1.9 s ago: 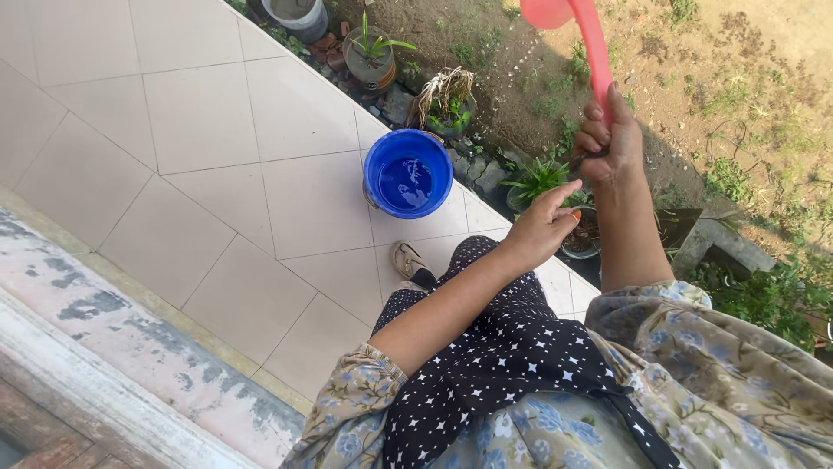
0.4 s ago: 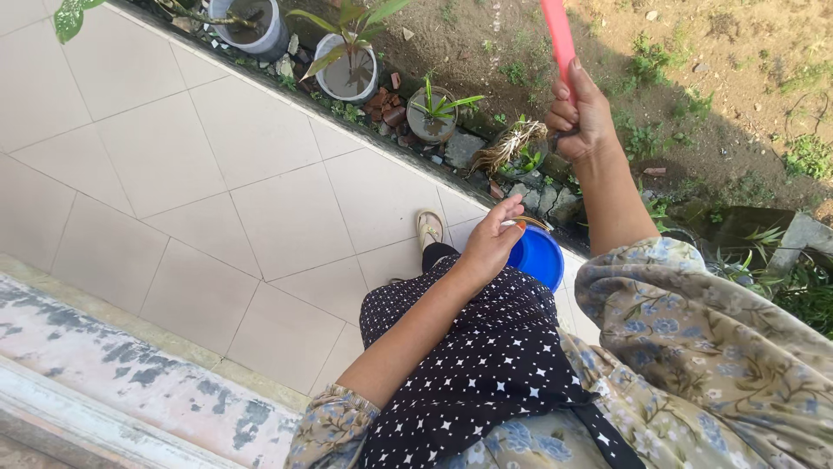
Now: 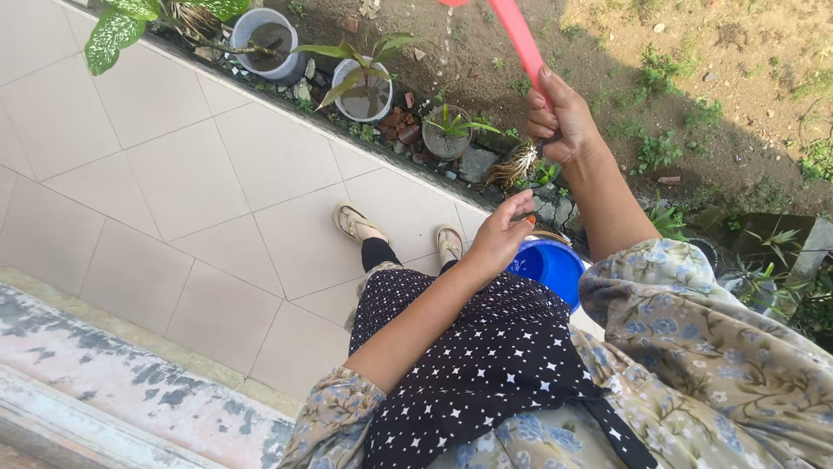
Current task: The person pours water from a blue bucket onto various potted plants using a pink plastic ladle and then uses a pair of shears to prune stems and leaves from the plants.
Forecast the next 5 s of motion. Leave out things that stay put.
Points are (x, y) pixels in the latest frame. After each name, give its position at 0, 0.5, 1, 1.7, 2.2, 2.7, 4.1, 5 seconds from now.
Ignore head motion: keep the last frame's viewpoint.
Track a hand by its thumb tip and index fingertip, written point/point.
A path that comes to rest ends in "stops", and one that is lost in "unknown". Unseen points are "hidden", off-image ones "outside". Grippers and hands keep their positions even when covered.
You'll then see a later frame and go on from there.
pink plastic ladle: (502, 10) outside outside outside outside outside outside (416, 36)
left hand: (531, 223)/(530, 190) (461, 163)/(464, 133) (358, 116)/(362, 88) (173, 19)/outside outside outside (298, 98)/(315, 83) (389, 156)/(404, 145)
right hand: (548, 66)/(537, 71) (536, 42)/(522, 45) outside outside outside outside (265, 60)/(262, 55) (363, 170)/(389, 157)

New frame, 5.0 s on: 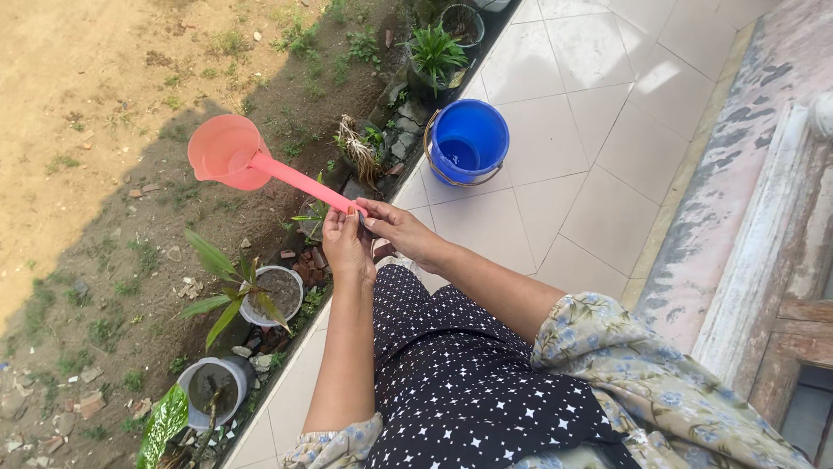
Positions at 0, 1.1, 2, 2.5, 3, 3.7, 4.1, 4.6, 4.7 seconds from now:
pink plastic ladle: (258, 163) (373, 3) outside outside outside outside outside outside outside
left hand: (353, 212)/(345, 201) (461, 58)/(451, 56) (495, 35)/(485, 35) (509, 25)/(498, 24) outside outside outside outside outside
right hand: (366, 220)/(356, 204) (472, 63)/(464, 63) (542, 23)/(525, 30) (603, 6)/(584, 13) outside outside outside outside outside

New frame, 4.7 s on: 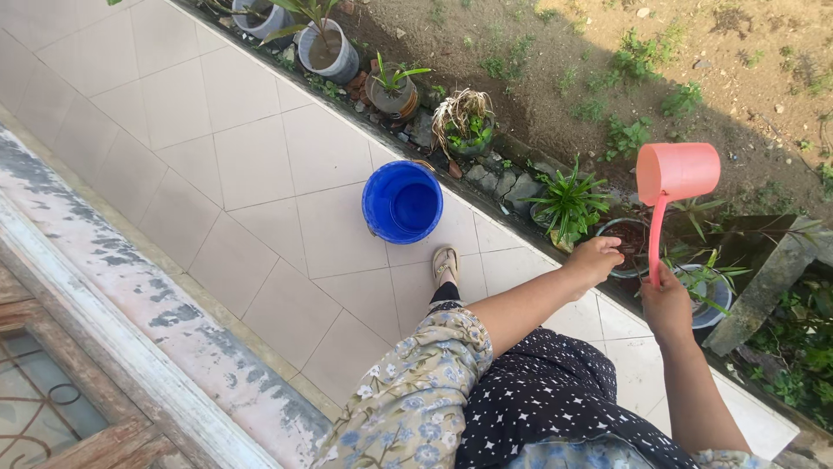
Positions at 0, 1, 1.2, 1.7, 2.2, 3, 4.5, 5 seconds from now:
pink plastic ladle: (666, 194) (408, 201) (408, 200) (439, 205) (417, 210) (537, 207) (763, 251) outside
blue plastic bucket: (402, 202) (402, 202) (407, 202) (423, 199) (413, 209) (405, 207) stops
left hand: (622, 257)/(619, 241) (382, 228)/(362, 229) (377, 219)/(361, 219) (409, 228)/(400, 218) (378, 235)/(370, 232) (516, 260)/(514, 263) (636, 380)/(636, 372) (726, 450)/(718, 441)
right hand: (645, 281)/(648, 267) (448, 228)/(446, 220) (451, 221)/(442, 213) (476, 224)/(465, 212) (451, 229)/(450, 232) (575, 292)/(561, 289) (785, 336)/(770, 328) outside

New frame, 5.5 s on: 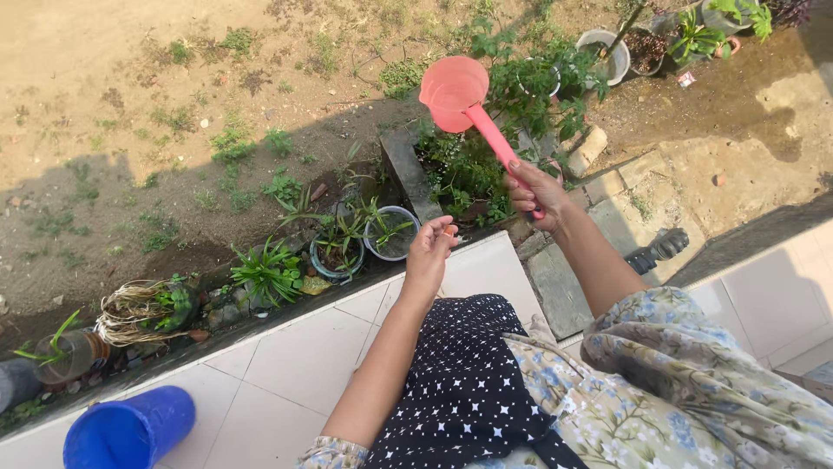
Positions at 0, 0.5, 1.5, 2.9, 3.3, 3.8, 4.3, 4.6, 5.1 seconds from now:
pink plastic ladle: (471, 111) outside (238, 214) (569, 74) (532, 84) (415, 134) (429, 132) (562, 41) outside
left hand: (447, 232)/(449, 220) (472, 222)/(474, 205) (399, 275)/(395, 261) (490, 240)/(493, 236) (481, 241)/(484, 239) (477, 250)/(480, 245) (452, 239)/(456, 230) (507, 166)/(508, 154) (680, 87)/(680, 69)
right hand: (514, 162)/(510, 164) (606, 69)/(600, 70) (324, 231)/(324, 234) (582, 91)/(570, 89) (549, 106)/(542, 107) (473, 169)/(468, 172) (490, 171)/(477, 171) (595, 72)/(582, 76) outside

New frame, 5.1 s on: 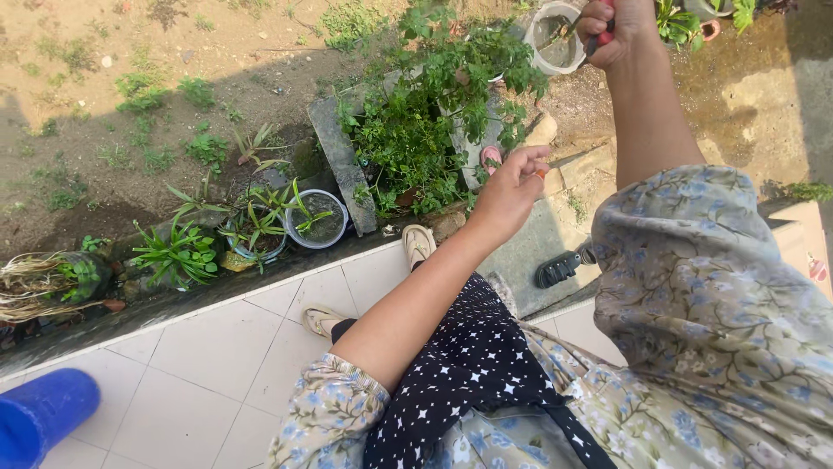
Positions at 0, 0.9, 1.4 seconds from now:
left hand: (539, 179)/(546, 154) (553, 163)/(557, 128) (531, 167)/(532, 137)

